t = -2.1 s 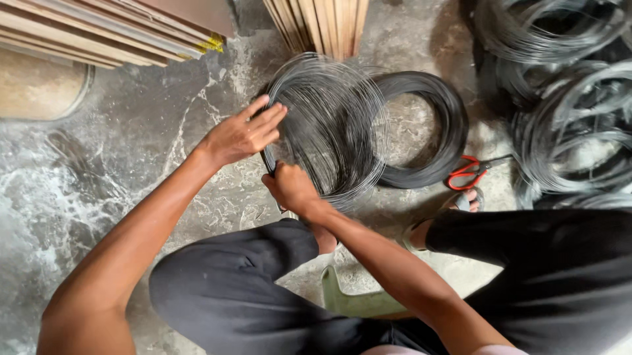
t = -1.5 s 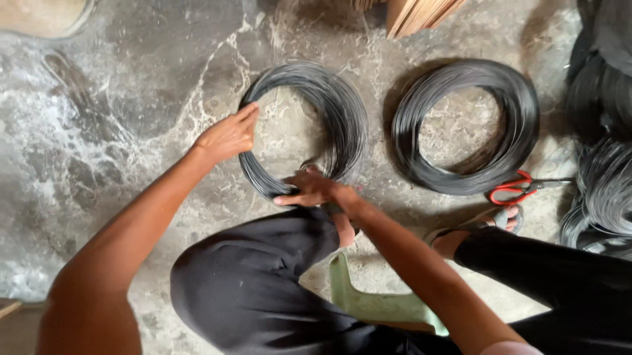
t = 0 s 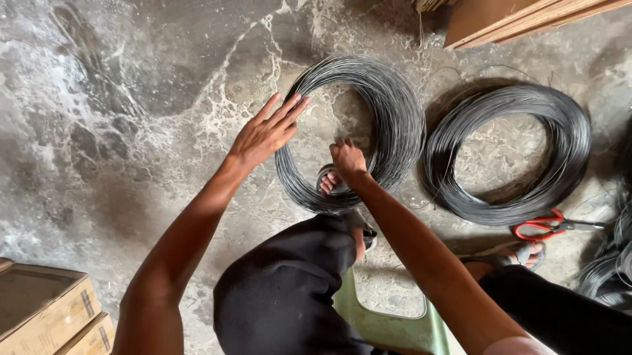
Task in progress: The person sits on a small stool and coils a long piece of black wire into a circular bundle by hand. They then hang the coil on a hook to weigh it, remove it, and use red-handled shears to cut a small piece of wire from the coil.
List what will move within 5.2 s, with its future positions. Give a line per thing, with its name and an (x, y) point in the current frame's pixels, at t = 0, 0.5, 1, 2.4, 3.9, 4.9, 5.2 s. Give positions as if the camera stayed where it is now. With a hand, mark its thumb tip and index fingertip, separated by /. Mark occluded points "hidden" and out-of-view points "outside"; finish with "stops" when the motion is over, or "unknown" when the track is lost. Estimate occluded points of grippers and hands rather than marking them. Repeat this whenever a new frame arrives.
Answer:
thinner coil of black wire: (350, 134) (346, 132) (341, 137) (365, 107) (351, 100) stops
left hand: (293, 121)/(290, 120) (286, 117)/(290, 117) (293, 127)/(292, 127) (285, 103)/(301, 99) (348, 129)/(342, 129) (432, 180)/(444, 169) (417, 179)/(428, 166)
right hand: (334, 157)/(333, 148) (434, 327)/(428, 320) (615, 112)/(623, 106) (329, 177)/(341, 171) (434, 205)/(462, 183) (540, 208)/(533, 225) (530, 214)/(534, 226)

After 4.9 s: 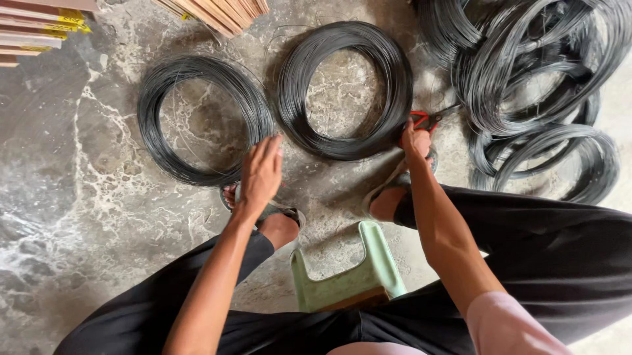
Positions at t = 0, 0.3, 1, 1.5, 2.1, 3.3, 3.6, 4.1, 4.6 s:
red-handled shears: (431, 119) (430, 120) (432, 129) (387, 198) (335, 167) (282, 158) (282, 161) (286, 146) (290, 137)
left hand: (276, 154)/(279, 140) (272, 158)/(271, 143) (289, 151)/(289, 143) (265, 156)/(268, 147) (227, 181)/(231, 173) (200, 194)/(205, 184) (196, 197)/(204, 183) (185, 212)/(189, 198) (187, 208)/(188, 203)
right hand: (410, 120)/(419, 135) (414, 128)/(425, 135) (409, 133)/(431, 138) (366, 205)/(386, 207) (324, 188)/(330, 188) (284, 144)/(261, 170) (283, 146)/(261, 172) (284, 132)/(268, 156) (288, 129)/(273, 148)

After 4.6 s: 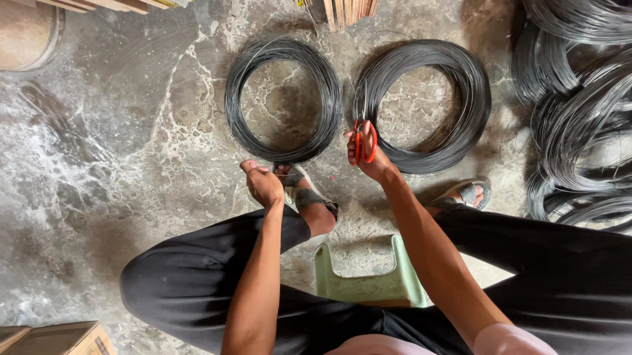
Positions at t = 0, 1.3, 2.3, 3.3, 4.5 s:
red-handled shears: (364, 128) (372, 147) (361, 119) (372, 125) (493, 172)
left hand: (255, 167)/(256, 163) (323, 67)/(325, 57) (336, 98)/(341, 91) (335, 101)/(334, 98) (257, 85)/(250, 54)
right hand: (369, 120)/(346, 135) (369, 144)/(352, 154) (355, 114)/(348, 142) (366, 132)/(370, 154) (453, 152)/(461, 149)

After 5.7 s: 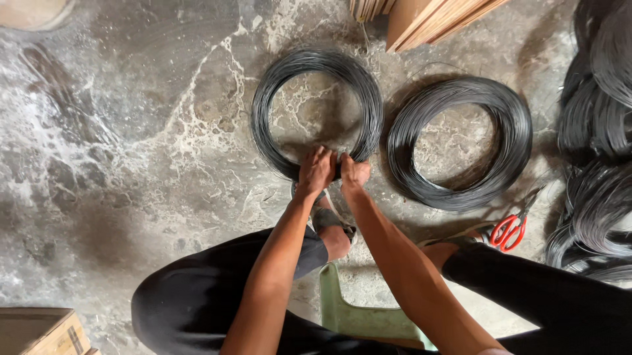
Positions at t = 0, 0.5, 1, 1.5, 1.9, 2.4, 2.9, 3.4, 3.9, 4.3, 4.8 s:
thinner coil of black wire: (316, 115) (316, 117) (313, 119) (292, 131) (297, 131) stops
left hand: (339, 154)/(333, 158) (337, 156)/(331, 168) (334, 144)/(330, 154) (348, 181)/(333, 172) (350, 180)/(329, 157) (394, 116)/(393, 116) (395, 123)/(393, 122) (404, 137)/(402, 137) (406, 148)/(407, 150) (408, 155)/(389, 147) (396, 181)/(397, 178)
right hand: (341, 156)/(354, 163) (341, 155)/(353, 156) (334, 156)/(335, 162) (308, 200)/(313, 181) (392, 206)/(390, 200) (410, 205)/(413, 198) (400, 202)/(405, 186) (437, 217)/(436, 211) (422, 220)/(429, 211) (437, 212)/(436, 208) (431, 205)/(433, 190)

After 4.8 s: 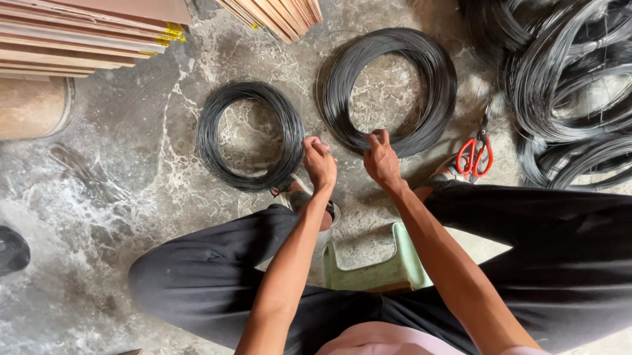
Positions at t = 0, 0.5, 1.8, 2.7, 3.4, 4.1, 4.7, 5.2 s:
red-handled shears: (478, 145) (478, 145) (473, 142) (387, 126) (390, 79) (397, 74) (387, 85) (399, 73)
left hand: (317, 144)/(319, 142) (314, 123)/(317, 120) (404, 157)/(412, 138) (409, 168)/(418, 141) (397, 171)/(406, 140) (399, 155)/(408, 131) (386, 150)/(399, 135) (373, 150)/(385, 138)
right hand: (365, 156)/(363, 142) (407, 152)/(405, 148) (472, 154)/(479, 158) (364, 136)/(391, 135) (369, 83)/(392, 88) (388, 73)/(395, 91) (377, 83)/(384, 108) (383, 72)/(382, 96)

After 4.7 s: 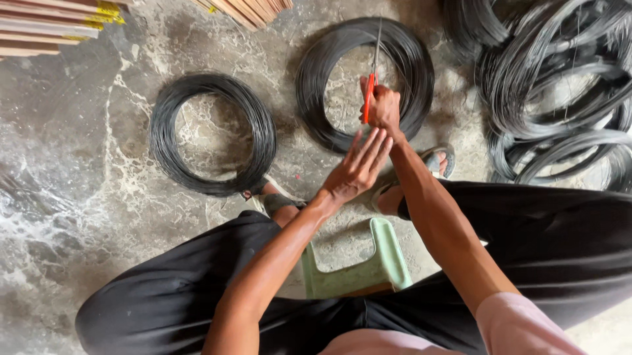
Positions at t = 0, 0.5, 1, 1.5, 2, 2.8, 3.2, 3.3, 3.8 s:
red-handled shears: (372, 79) (387, 68) (380, 75) (386, 67) (387, 64) (385, 69) (389, 67) (389, 66) (390, 72)
left hand: (376, 156)/(390, 140) (361, 156)/(376, 144) (355, 158)/(370, 144) (359, 159)/(373, 146) (358, 158)/(371, 144) (348, 155)/(360, 140) (354, 166)/(367, 152) (355, 168)/(369, 153) (366, 167)/(372, 151)
right hand: (362, 77)/(369, 104) (371, 68)/(368, 93) (365, 79)/(368, 99) (373, 76)/(380, 82) (373, 64)/(374, 84) (372, 81)/(372, 76) (376, 77)/(378, 78) (378, 76)/(380, 80) (371, 82)/(384, 79)

